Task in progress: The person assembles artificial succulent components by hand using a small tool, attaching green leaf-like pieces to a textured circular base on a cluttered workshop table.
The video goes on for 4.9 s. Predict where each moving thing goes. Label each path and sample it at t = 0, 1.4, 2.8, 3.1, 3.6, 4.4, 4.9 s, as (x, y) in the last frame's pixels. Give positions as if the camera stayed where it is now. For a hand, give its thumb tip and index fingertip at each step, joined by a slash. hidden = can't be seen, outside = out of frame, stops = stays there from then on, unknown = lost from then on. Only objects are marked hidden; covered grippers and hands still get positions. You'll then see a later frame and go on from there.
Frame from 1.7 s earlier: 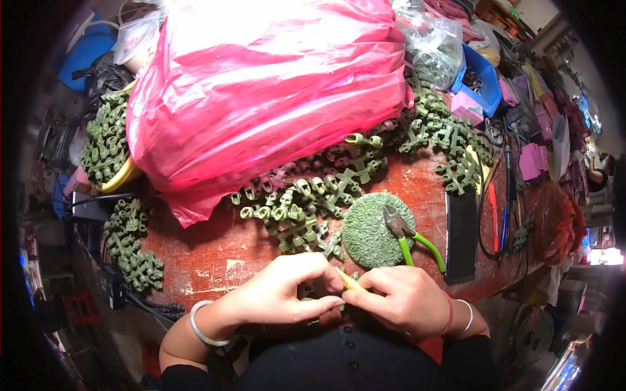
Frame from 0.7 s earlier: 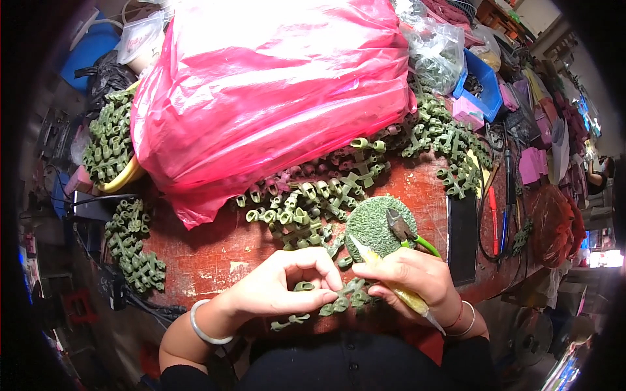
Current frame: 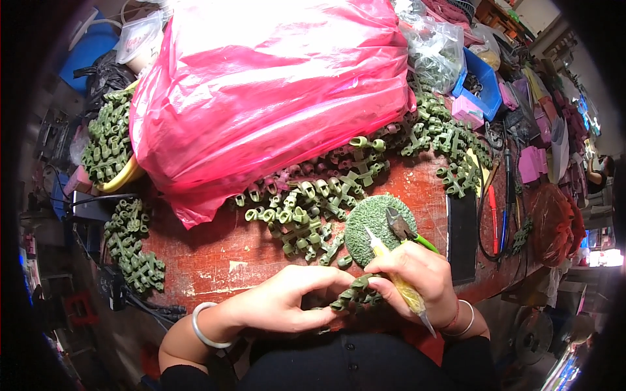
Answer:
yellow-handled craft tool: (401, 283) (382, 281) (376, 284) (375, 285) (375, 282) (385, 296) (402, 302)
long green plastic leaf sprig: (352, 295) (335, 286) (334, 281) (334, 281) (335, 281) (332, 281) (345, 300)
left hand: (338, 316)/(357, 286) (332, 297)/(339, 280) (332, 293)/(336, 276) (335, 291)/(337, 277) (334, 293)/(330, 279) (334, 286)/(334, 273) (337, 306)/(346, 297)
right hand: (369, 282)/(371, 265) (360, 293)/(359, 251) (359, 294)/(355, 255) (359, 295)/(354, 257) (373, 289)/(356, 255) (362, 298)/(361, 256) (367, 320)/(363, 281)

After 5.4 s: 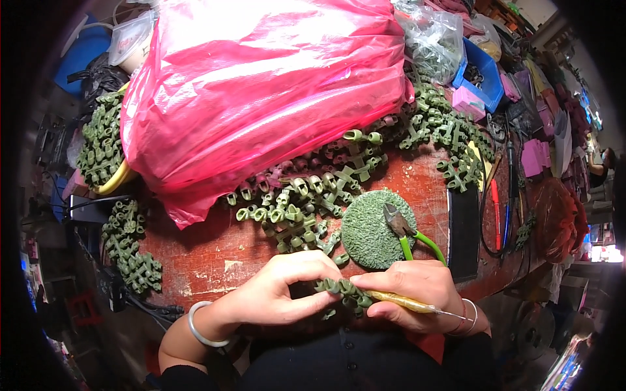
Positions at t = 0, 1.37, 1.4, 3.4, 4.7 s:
yellow-handled craft tool: (401, 301) (375, 311) (376, 311) (372, 304) (373, 304)
right hand: (363, 317)/(357, 280) (354, 308)/(351, 269) (355, 308)/(351, 268) (363, 298)/(349, 260) (367, 295)/(351, 259)

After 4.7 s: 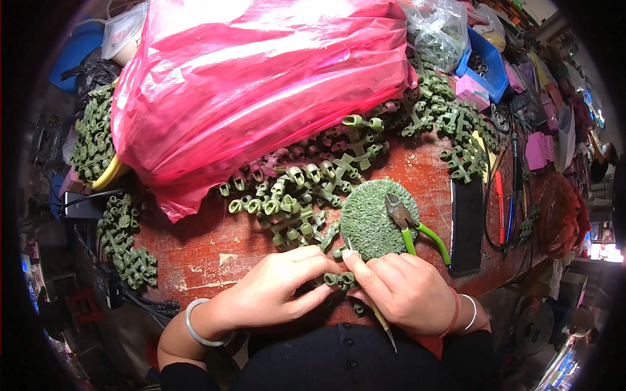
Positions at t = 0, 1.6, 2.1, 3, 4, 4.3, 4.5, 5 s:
yellow-handled craft tool: (373, 299) hidden (373, 299) (373, 299) (374, 300) (402, 299) (417, 308) (415, 287)
long green plastic leaf sprig: (337, 282) (338, 282) (338, 282) (338, 282) (337, 281) (326, 274) (324, 277) (327, 282)

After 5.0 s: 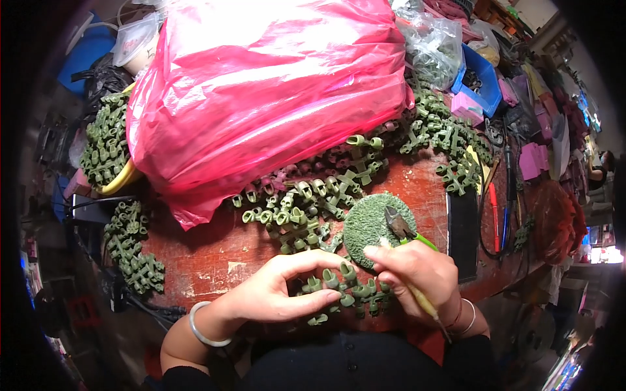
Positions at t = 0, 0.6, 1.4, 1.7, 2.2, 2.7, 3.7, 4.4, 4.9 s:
yellow-handled craft tool: (415, 290) (394, 297) (375, 281) (372, 281) (364, 287) (364, 288) hidden (363, 289) (363, 289)
long green plastic leaf sprig: (333, 288) (333, 288) (317, 270) (308, 267) (300, 264) stops
left hand: (333, 300)/(349, 269) (330, 299)/(351, 246) (311, 280)/(328, 239) (302, 262)/(321, 252) (297, 252)/(307, 261) (295, 252)/(317, 253) (303, 248)/(316, 248) (310, 249)/(318, 247) unknown
right hand: (375, 277)/(370, 250) (364, 292)/(357, 254) (376, 279)/(358, 250) (374, 281)/(356, 255) (368, 294)/(350, 270) (369, 294)/(351, 270) unknown

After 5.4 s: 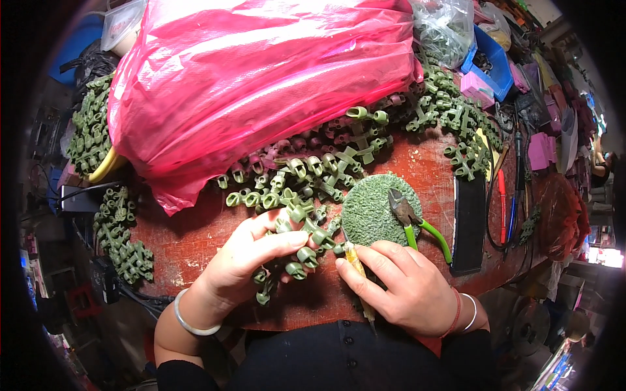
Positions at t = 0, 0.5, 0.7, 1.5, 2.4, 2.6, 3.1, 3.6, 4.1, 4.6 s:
yellow-handled craft tool: (361, 280) (361, 279) (361, 279) (360, 279) (427, 271) (423, 266) (420, 292) (383, 238) (368, 255) (354, 266)
long green plastic leaf sprig: (292, 249) (292, 249) (293, 249) (292, 249) (305, 257) (307, 260) (310, 256) (311, 254) (306, 258) (274, 278)
left hand: (303, 235)/(312, 232) (301, 234)/(310, 233) (303, 234)/(311, 234) (301, 234)/(311, 235) (316, 260)/(331, 243) (318, 270)/(336, 247) (323, 257)/(340, 232) (317, 257)/(335, 220) (300, 218)/(335, 216) (299, 241)/(288, 278)

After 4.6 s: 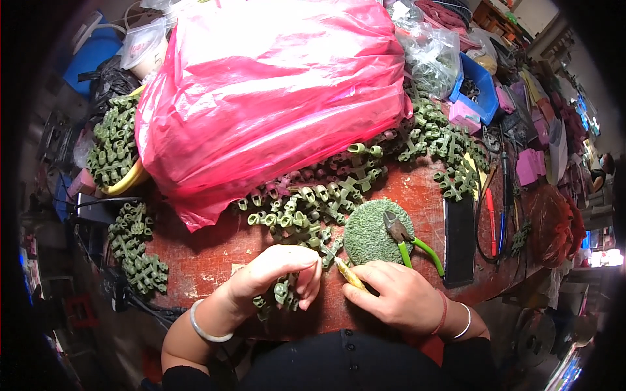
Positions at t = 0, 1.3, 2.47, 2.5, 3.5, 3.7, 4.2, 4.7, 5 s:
yellow-handled craft tool: (355, 281) (347, 290) (381, 256) (386, 255) (368, 287) (350, 311) (392, 263) (388, 263) (385, 267)
long green plastic leaf sprig: (286, 288) (293, 288) (300, 286) (307, 294) (288, 272) (297, 278) (298, 295) (306, 242) (306, 242)
short green plastic leaf sprig: (370, 299) (370, 299) (370, 299) (370, 299) (327, 301) (331, 313) (359, 283) (358, 292) (361, 300)
left hand: (307, 256)/(297, 289) (322, 260)/(315, 279) (338, 294)/(332, 281) (344, 306)/(339, 285) (318, 268)/(318, 263) (330, 272)/(329, 268) (333, 303)/(345, 272) (331, 294)/(349, 267) (338, 305)/(354, 289)
right hand: (362, 301)/(350, 286) (361, 312)/(346, 299) (379, 287)/(366, 272) (377, 286)/(364, 270) (347, 323)/(337, 282) (339, 337)/(328, 299) (374, 281)/(368, 254) (372, 281)/(360, 256) (371, 278)/(360, 258)

